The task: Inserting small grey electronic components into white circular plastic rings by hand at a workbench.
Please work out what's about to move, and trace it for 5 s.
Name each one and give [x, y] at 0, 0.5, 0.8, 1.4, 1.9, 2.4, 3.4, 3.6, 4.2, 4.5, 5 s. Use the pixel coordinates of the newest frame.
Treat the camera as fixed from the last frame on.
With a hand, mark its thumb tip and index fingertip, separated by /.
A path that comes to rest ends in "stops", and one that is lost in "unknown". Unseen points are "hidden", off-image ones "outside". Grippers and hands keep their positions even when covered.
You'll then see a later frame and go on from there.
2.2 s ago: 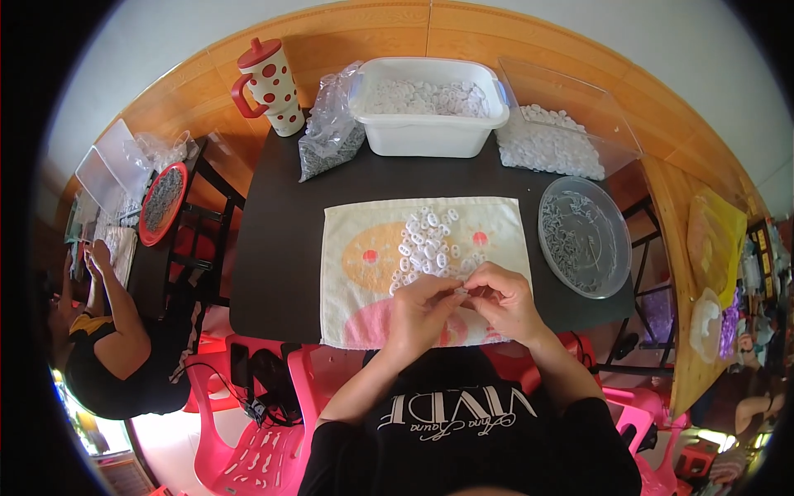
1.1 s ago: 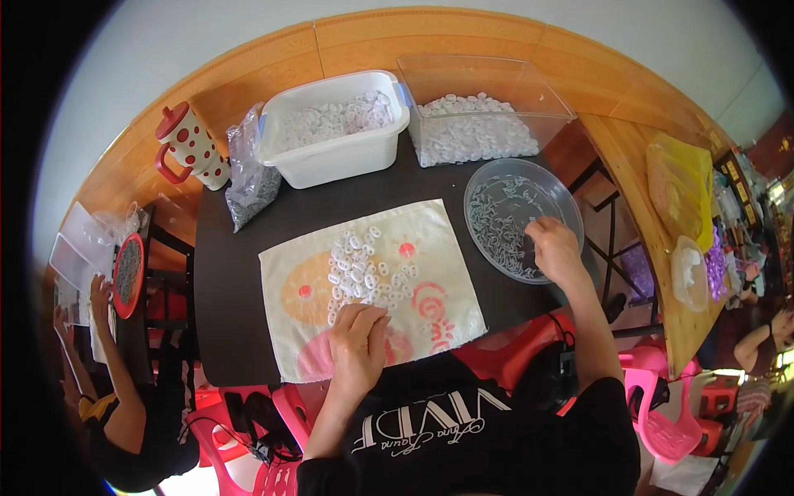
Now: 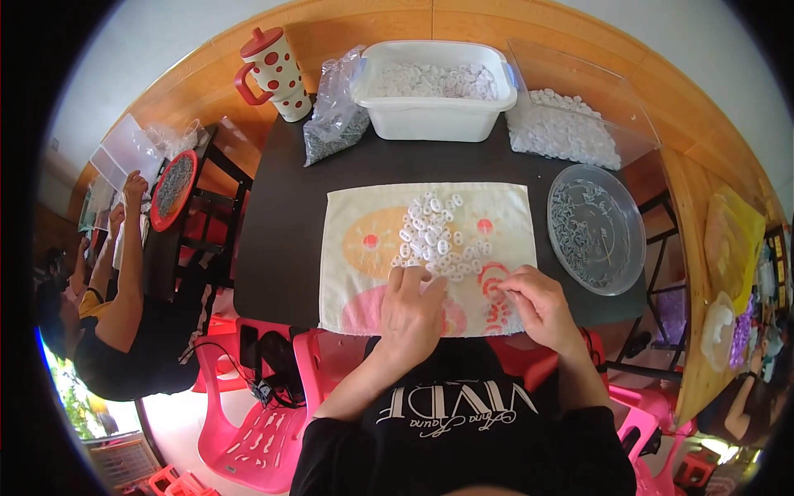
small white plastic insert: [458, 287] [469, 292] [476, 296] [466, 297] [465, 299] [460, 297] [420, 288] [437, 293] [460, 295] stops
left hand: [438, 296]/[445, 282] [475, 300]/[486, 292] [465, 301]/[476, 271] [458, 299]/[462, 269] [457, 300]/[460, 275] [454, 300]/[456, 278] [412, 289]/[413, 271] [428, 293]/[431, 276] [454, 300]/[459, 283] stops
right hand: [513, 292]/[505, 287] [507, 295]/[503, 291] [489, 293]/[490, 274] [484, 293]/[483, 276] [476, 297]/[474, 286] [470, 297]/[465, 286] [457, 295]/[455, 287] [476, 285]/[474, 274] [490, 287]/[489, 276] [482, 289]/[479, 282] [477, 288]/[475, 282]

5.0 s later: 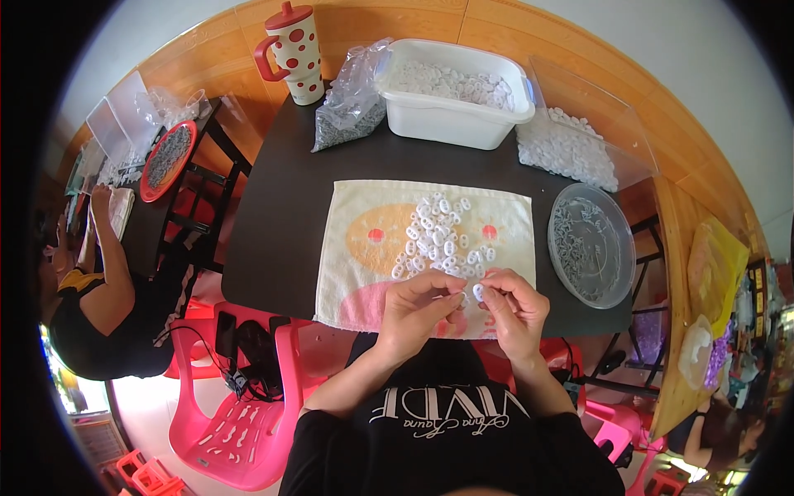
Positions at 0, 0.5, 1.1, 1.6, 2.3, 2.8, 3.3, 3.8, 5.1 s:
left hand: [456, 301]/[463, 286] [460, 307]/[465, 290] [459, 297]/[463, 284] [456, 288]/[466, 293] [458, 299]/[463, 282] [460, 302]/[463, 284] [448, 296]/[461, 270] [448, 301]/[467, 279] [438, 319]/[452, 308]
right hand: [483, 291]/[482, 284] [480, 289]/[480, 284] [480, 287]/[479, 280] [482, 284]/[481, 279] [475, 294]/[472, 289] [470, 310]/[469, 282] [472, 302]/[460, 286] [471, 312]/[461, 302] [466, 329]/[466, 319]

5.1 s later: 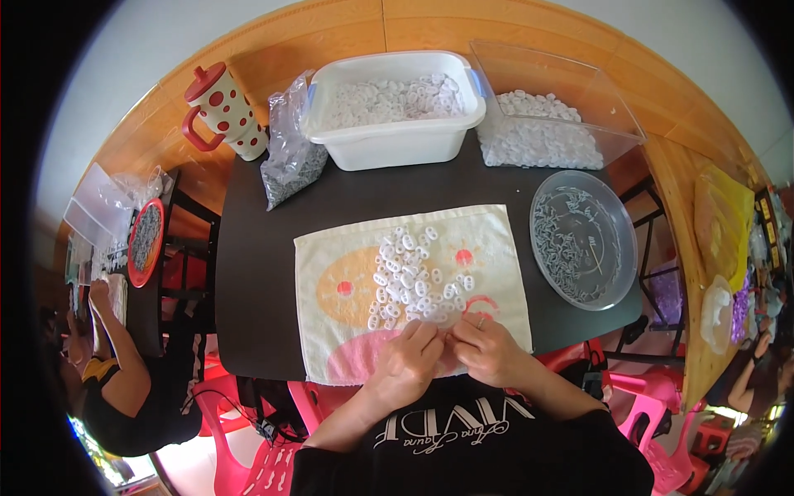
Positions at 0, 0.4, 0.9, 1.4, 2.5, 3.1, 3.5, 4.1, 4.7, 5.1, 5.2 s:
small white plastic insert: hidden hidden [453, 337] [526, 220] hidden hidden hidden hidden hidden hidden hidden
white oval plastic ring: hidden hidden [455, 336] [526, 217] hidden hidden hidden hidden hidden hidden hidden
small white plastic insert: hidden hidden hidden hidden [472, 292] hidden hidden [455, 328] stops
left hand: [429, 355]/[440, 343] [437, 342]/[443, 323] [449, 344]/[456, 323] [453, 350]/[452, 321] [456, 351]/[454, 337] [447, 331]/[451, 312] [432, 327]/[441, 316] [450, 333]/[454, 320] [450, 329]/[455, 316] [454, 332]/[460, 320] [454, 332]/[460, 320]
right hand: [460, 360]/[458, 351] [466, 335]/[461, 333] [465, 333]/[461, 332] [542, 223]/[542, 221] [483, 298]/[473, 290] [477, 325]/[468, 316] [474, 326]/[468, 321] [604, 230]/[597, 217] [559, 257]/[554, 245] [504, 284]/[503, 284] [505, 282]/[505, 283]

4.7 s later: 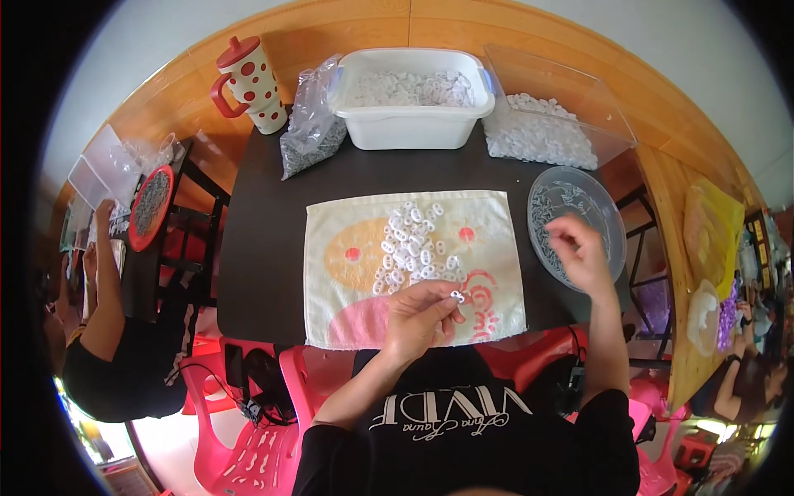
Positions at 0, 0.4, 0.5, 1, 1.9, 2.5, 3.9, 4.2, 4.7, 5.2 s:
right hand: [553, 243]/[549, 230] [502, 262]/[501, 262] [503, 260]/[503, 261] [491, 274]/[493, 276] [466, 296]/[475, 297] [503, 269]/[500, 265] [477, 290]/[473, 276] [474, 290]/[471, 276] [472, 293]/[470, 279] [472, 292]/[464, 283]

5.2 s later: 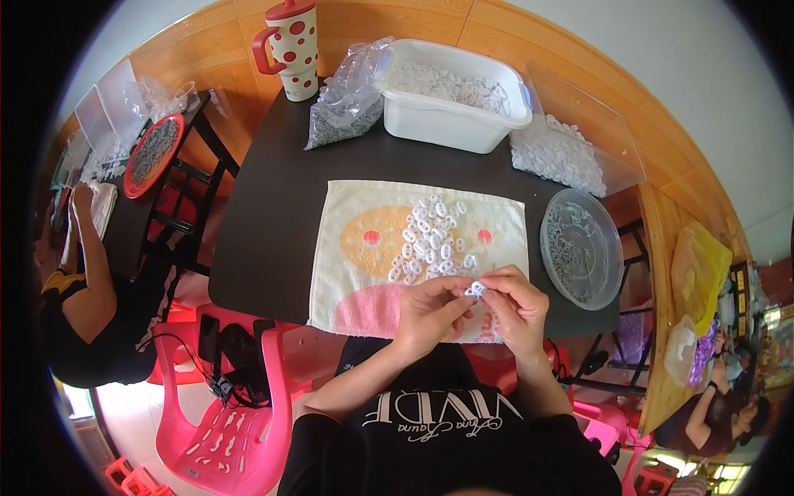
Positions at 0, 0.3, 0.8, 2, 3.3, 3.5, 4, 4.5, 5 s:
small white plastic insert: [471, 291] [471, 293] [473, 296] [478, 306] hidden hidden hidden hidden [487, 289]
white oval plastic ring: [478, 288] [476, 289] [477, 292] [480, 305] hidden hidden hidden hidden [489, 288]
left hand: [467, 299]/[472, 282] [468, 300]/[472, 281] [469, 305]/[474, 279] [469, 314]/[480, 289] [450, 317]/[473, 293] [447, 319]/[477, 290] [448, 322]/[482, 289] [444, 319]/[470, 287] [434, 302]/[453, 281]
right hand: [486, 291]/[481, 281] [485, 291]/[479, 281] [484, 293]/[479, 283] [487, 312]/[482, 299] [480, 317]/[467, 309] [475, 323]/[465, 318] [468, 342]/[468, 333] [476, 323]/[470, 316] [490, 295]/[491, 284]

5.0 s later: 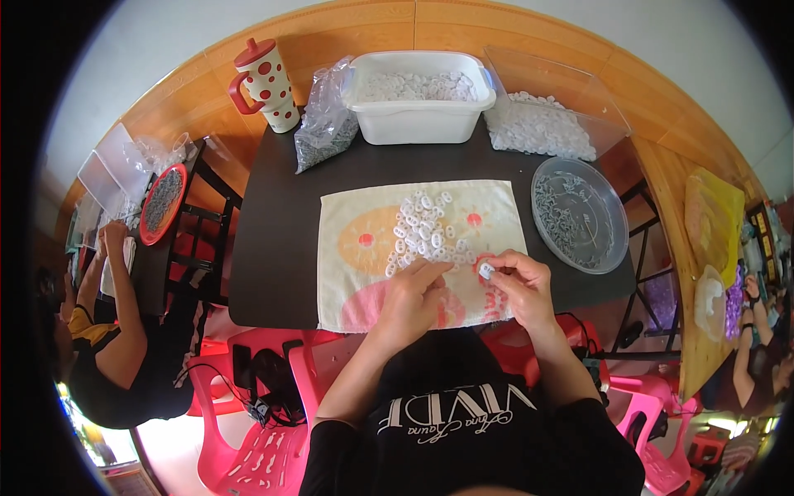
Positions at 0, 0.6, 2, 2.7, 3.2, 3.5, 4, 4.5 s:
small white plastic insert: [485, 270] [485, 270] [501, 281] [572, 96] hidden hidden hidden hidden
white oval plastic ring: [486, 269] [486, 269] [502, 280] [572, 96] hidden hidden hidden hidden
left hand: [436, 291]/[450, 268] [439, 297]/[448, 284] [477, 373]/[488, 353] [439, 357]/[439, 348] [433, 325]/[430, 316] [433, 328]/[431, 318] [427, 326]/[423, 313] [417, 326]/[417, 312]
right hand: [490, 276]/[488, 265] [492, 275]/[488, 264] [505, 285]/[503, 274] [592, 101]/[589, 97] [653, 75]/[635, 59] [608, 92]/[593, 79] [631, 114]/[616, 96] [676, 134]/[666, 115]

